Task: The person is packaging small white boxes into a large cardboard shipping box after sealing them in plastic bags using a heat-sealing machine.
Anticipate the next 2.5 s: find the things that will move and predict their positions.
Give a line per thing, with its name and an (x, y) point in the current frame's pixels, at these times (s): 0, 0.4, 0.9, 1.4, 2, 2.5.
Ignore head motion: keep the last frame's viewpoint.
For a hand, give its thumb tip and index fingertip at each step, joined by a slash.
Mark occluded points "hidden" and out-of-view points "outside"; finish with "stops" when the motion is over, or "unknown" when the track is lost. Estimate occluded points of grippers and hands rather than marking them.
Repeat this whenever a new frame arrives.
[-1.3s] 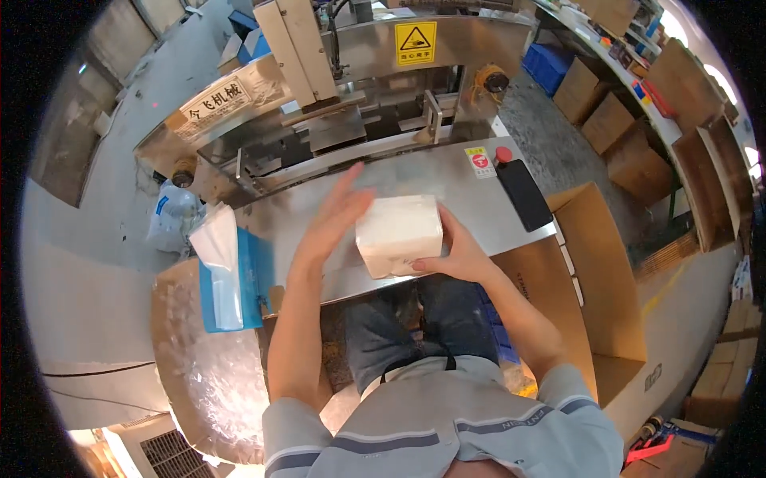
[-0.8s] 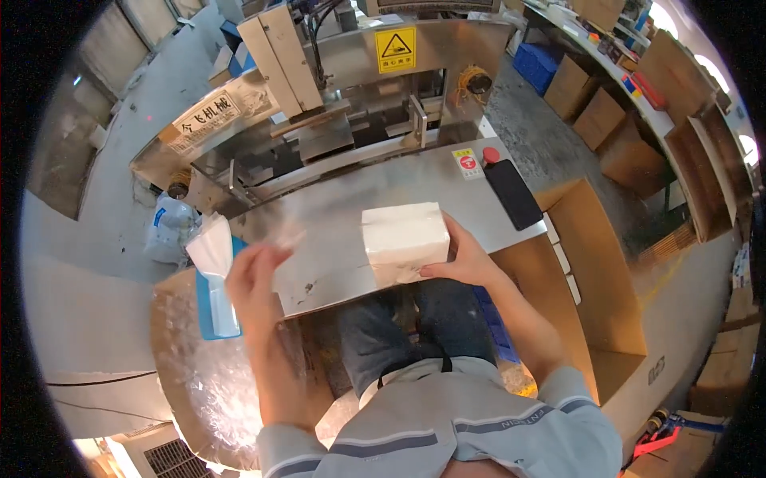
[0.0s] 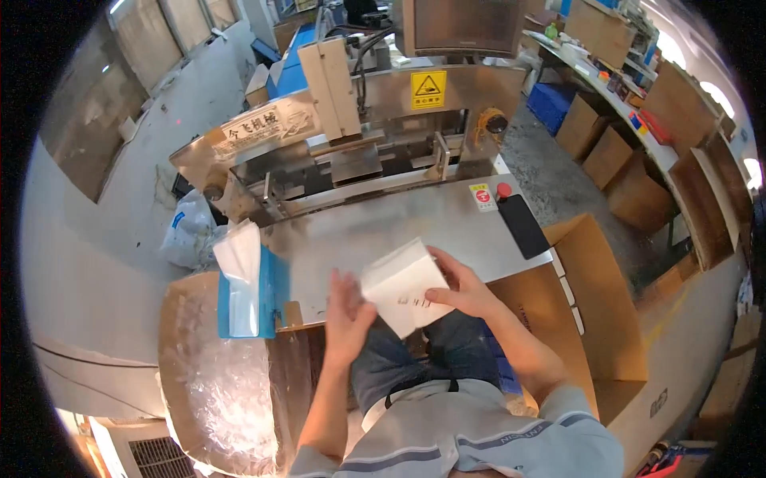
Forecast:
white plastic-wrapped box: (407, 287) (450, 279) (611, 299) (579, 363) (583, 351) (583, 351)
left hand: (373, 304)/(339, 272) (420, 275)/(401, 255) (433, 267)/(420, 241) (427, 266)/(414, 241) (432, 265)/(421, 242) (436, 270)/(424, 246)
right hand: (431, 297)/(433, 250) (474, 293)/(481, 260) (618, 305)/(622, 301) (586, 360)/(579, 369) (574, 340)/(569, 344) (529, 248)/(540, 234)

